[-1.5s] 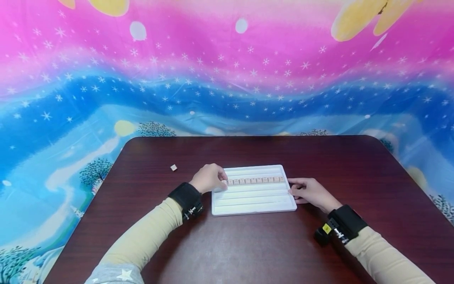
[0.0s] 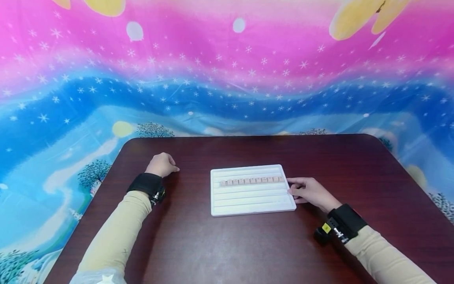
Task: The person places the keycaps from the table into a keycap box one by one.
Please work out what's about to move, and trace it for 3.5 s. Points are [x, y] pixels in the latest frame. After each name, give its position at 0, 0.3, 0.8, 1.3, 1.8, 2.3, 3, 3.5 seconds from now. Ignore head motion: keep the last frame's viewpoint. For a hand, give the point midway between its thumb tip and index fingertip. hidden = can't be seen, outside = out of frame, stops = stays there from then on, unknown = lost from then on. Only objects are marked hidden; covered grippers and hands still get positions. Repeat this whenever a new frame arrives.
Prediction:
small pale keycap: [174, 166] [175, 164] [177, 162] [188, 162] [202, 163] [214, 179] [218, 183] hidden
left hand: [177, 169] [177, 169] [179, 163] [192, 162] [206, 163] [218, 180] [221, 185] unknown

